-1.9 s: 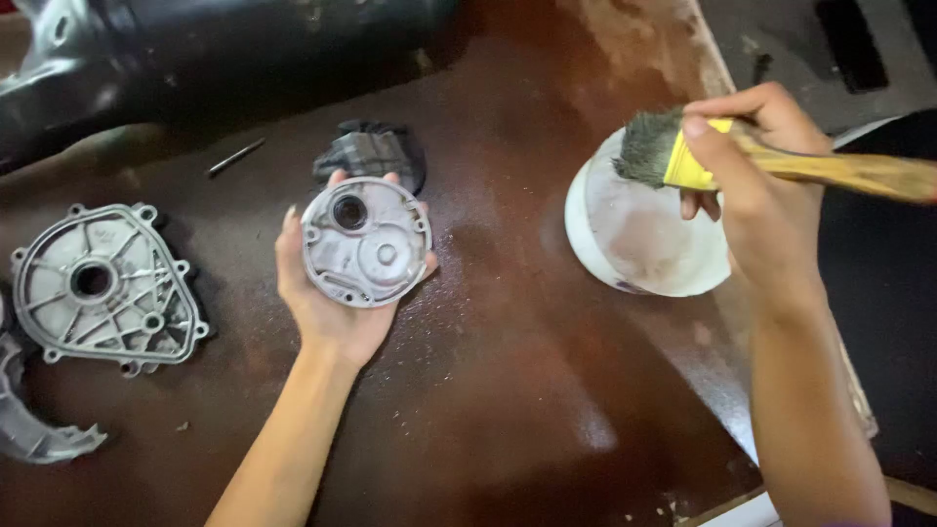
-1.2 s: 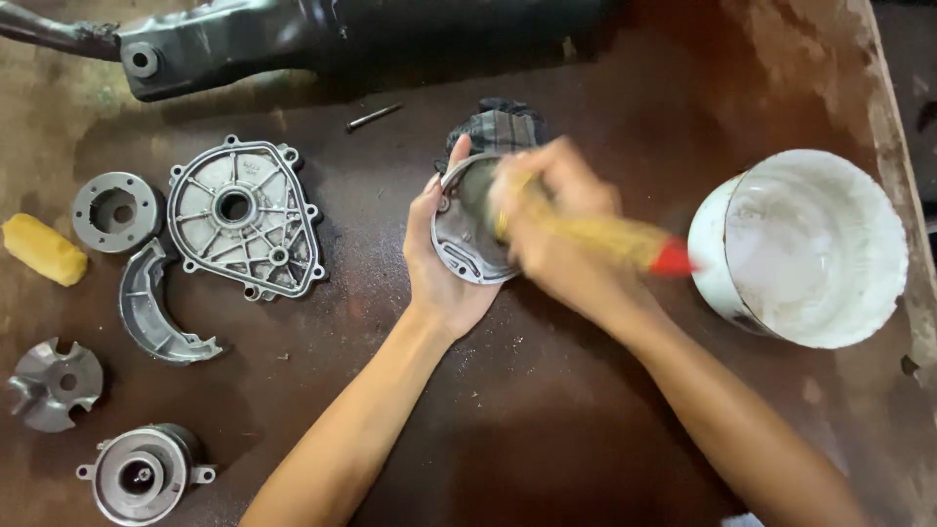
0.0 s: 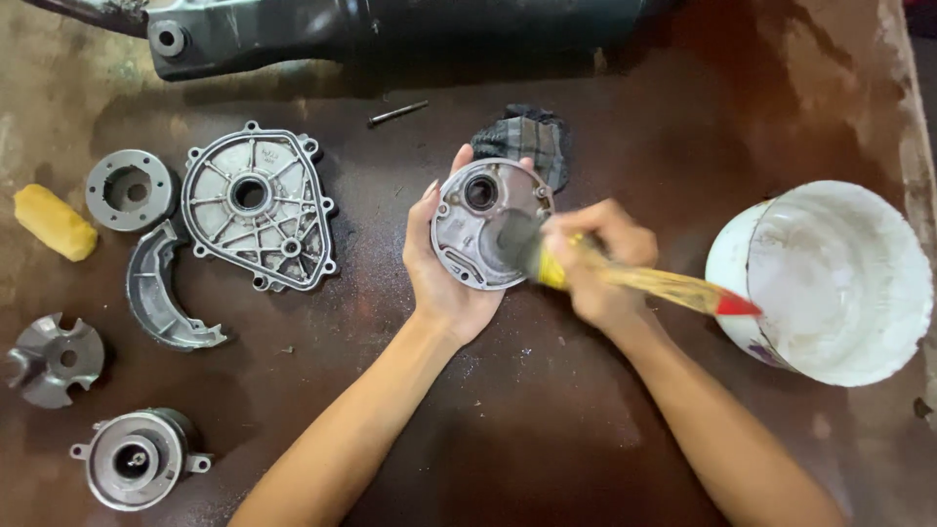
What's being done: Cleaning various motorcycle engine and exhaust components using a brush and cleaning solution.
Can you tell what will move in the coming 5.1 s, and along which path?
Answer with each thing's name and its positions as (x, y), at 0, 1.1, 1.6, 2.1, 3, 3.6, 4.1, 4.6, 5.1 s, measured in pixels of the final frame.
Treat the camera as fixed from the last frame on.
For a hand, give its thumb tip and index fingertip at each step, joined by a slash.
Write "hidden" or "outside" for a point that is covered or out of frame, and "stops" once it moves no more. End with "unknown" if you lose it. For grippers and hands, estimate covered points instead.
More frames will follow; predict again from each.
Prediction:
round silver metal gear cover: (489, 224) (491, 226) (492, 227) (487, 227) (493, 229) (483, 223) (458, 232) (493, 217) (509, 207)
yellow paintbrush with red tip: (618, 274) (636, 257) (626, 252) (618, 262) (612, 250) (604, 282) (622, 268) (648, 277) (662, 261)
left hand: (432, 187)/(473, 141) (435, 187)/(472, 147) (438, 188)/(476, 148) (433, 188)/(470, 147) (448, 189)/(483, 146) (420, 186)/(484, 148) (387, 186)/(480, 184) (424, 192)/(452, 184) (430, 182)/(486, 168)
right hand: (547, 239)/(550, 233) (562, 227)/(560, 225) (549, 238)/(550, 237) (546, 248)/(552, 240) (542, 231)/(544, 217) (547, 245)/(546, 233) (557, 246)/(555, 241) (629, 245)/(640, 210) (657, 225)/(671, 196)

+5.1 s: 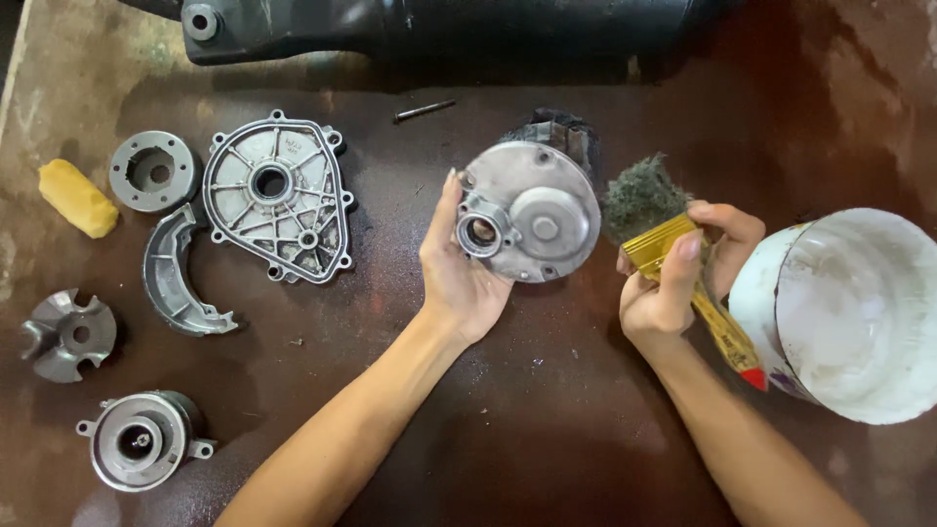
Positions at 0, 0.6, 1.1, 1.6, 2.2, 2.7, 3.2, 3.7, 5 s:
round silver metal gear cover: (529, 211) (514, 199) (494, 209) (490, 211) (482, 216) (485, 214) (508, 224) (535, 246) (496, 220)
yellow paintbrush with red tip: (688, 278) (667, 278) (640, 288) (643, 282) (618, 295) (644, 274) (656, 254) (657, 246) (646, 269)
left hand: (449, 180)/(507, 170) (428, 179)/(479, 125) (426, 183)/(469, 127) (423, 178)/(464, 139) (417, 187)/(449, 147) (417, 182)/(455, 141) (453, 179)/(502, 139) (498, 190)/(547, 153) (429, 183)/(473, 141)
right hand: (686, 240)/(701, 210) (638, 231)/(676, 204) (580, 237)/(593, 224) (578, 234)/(591, 223) (560, 246)/(572, 235) (582, 236)/(594, 227) (598, 216)/(605, 211) (600, 215)/(607, 199) (570, 238)/(576, 233)

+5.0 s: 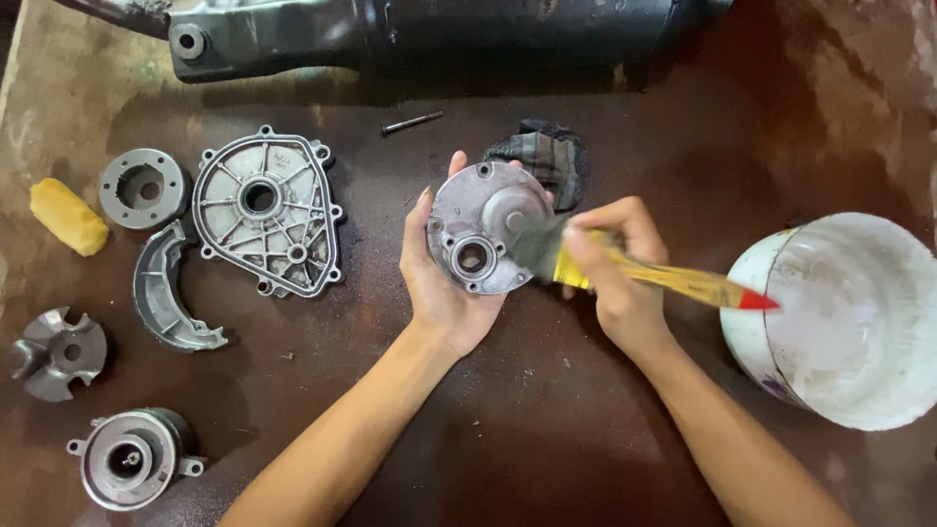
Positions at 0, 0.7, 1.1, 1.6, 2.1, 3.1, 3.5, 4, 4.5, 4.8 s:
yellow paintbrush with red tip: (638, 272) (627, 287) (647, 273) (630, 272) (624, 281) (636, 275) (631, 263) (619, 268) (636, 264) (631, 259)
right hand: (562, 243)/(568, 238) (563, 251)/(568, 244) (566, 242)/(568, 236) (562, 247)/(564, 241) (563, 249)/(567, 242) (576, 238)/(579, 231) (558, 242)/(564, 240) (552, 235)/(553, 231) (577, 228)/(578, 226) (574, 230)/(578, 224)

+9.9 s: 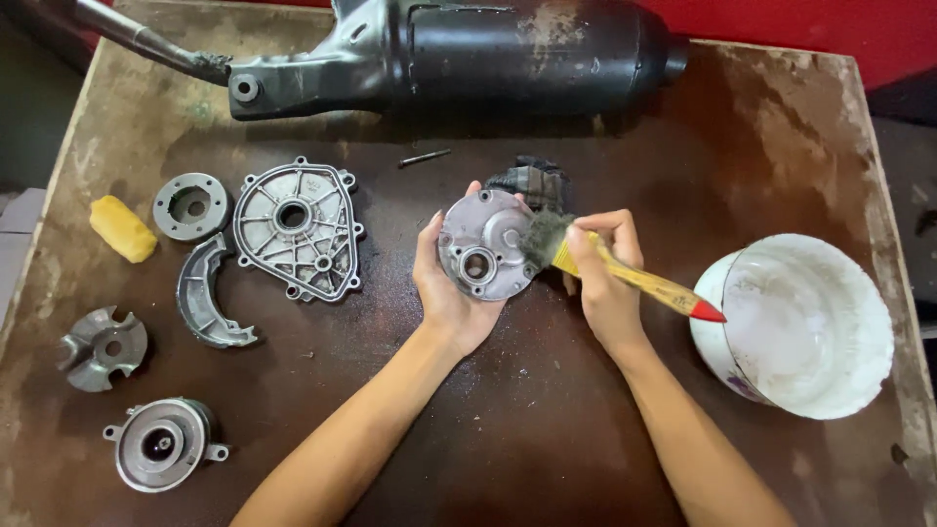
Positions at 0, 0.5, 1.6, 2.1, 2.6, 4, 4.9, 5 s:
yellow paintbrush with red tip: (621, 272) (609, 274) (607, 277) (600, 284) (597, 290) (605, 274) stops
left hand: (437, 213)/(480, 179) (432, 215)/(474, 182) (435, 215)/(477, 184) (435, 216)/(477, 183) (435, 215)/(477, 184) (444, 211)/(488, 182) (462, 212)/(510, 185) (452, 210)/(502, 183)
right hand: (562, 243)/(568, 239) (545, 255)/(551, 250) (547, 257)/(550, 251) (550, 260)/(556, 253) (547, 256)/(555, 249) (553, 248)/(559, 237) (563, 244)/(569, 232) (559, 245)/(565, 234)

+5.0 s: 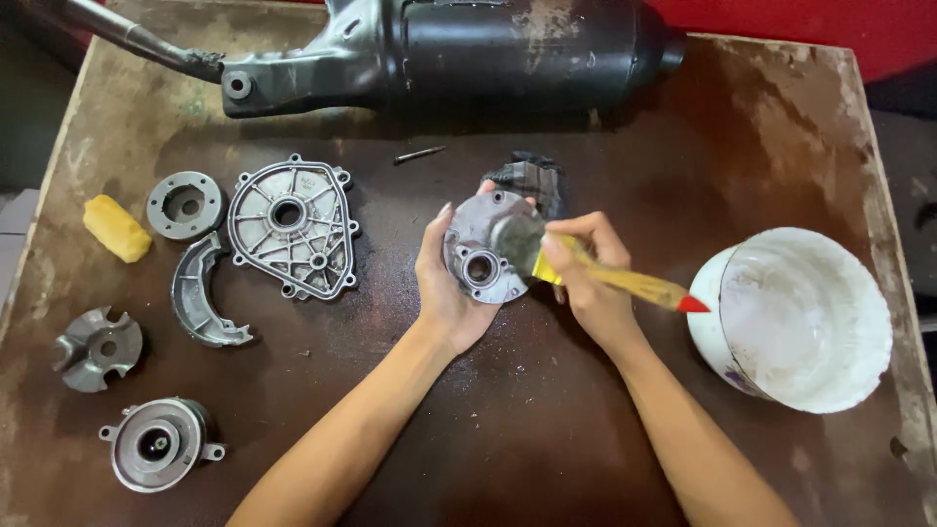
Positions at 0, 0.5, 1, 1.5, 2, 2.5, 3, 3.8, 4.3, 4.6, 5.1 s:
round silver metal gear cover: (492, 247) (478, 237) (477, 238) (480, 239) (499, 253) (522, 257) (519, 257) (507, 261) (493, 245) (482, 239) (486, 240)
yellow paintbrush with red tip: (600, 272) (600, 278) (594, 278) (594, 282) (645, 305) (892, 360) (710, 271) (597, 222) (623, 268) (616, 277) (622, 270)
left hand: (446, 206)/(496, 179) (419, 208)/(462, 173) (419, 209)/(460, 176) (425, 208)/(466, 176) (451, 215)/(496, 184) (479, 216)/(524, 193) (471, 215)/(516, 190) (470, 215)/(512, 185) (441, 214)/(472, 177) (427, 212)/(460, 173) (434, 211)/(467, 175)
right hand: (554, 240)/(560, 230) (548, 253)/(546, 250) (542, 257)/(543, 249) (541, 257)/(542, 252) (570, 280)/(575, 269) (832, 348)/(831, 333) (627, 233)/(628, 229) (531, 197)/(530, 193) (563, 238)/(557, 237) (553, 250)/(547, 246) (562, 242)/(553, 238)

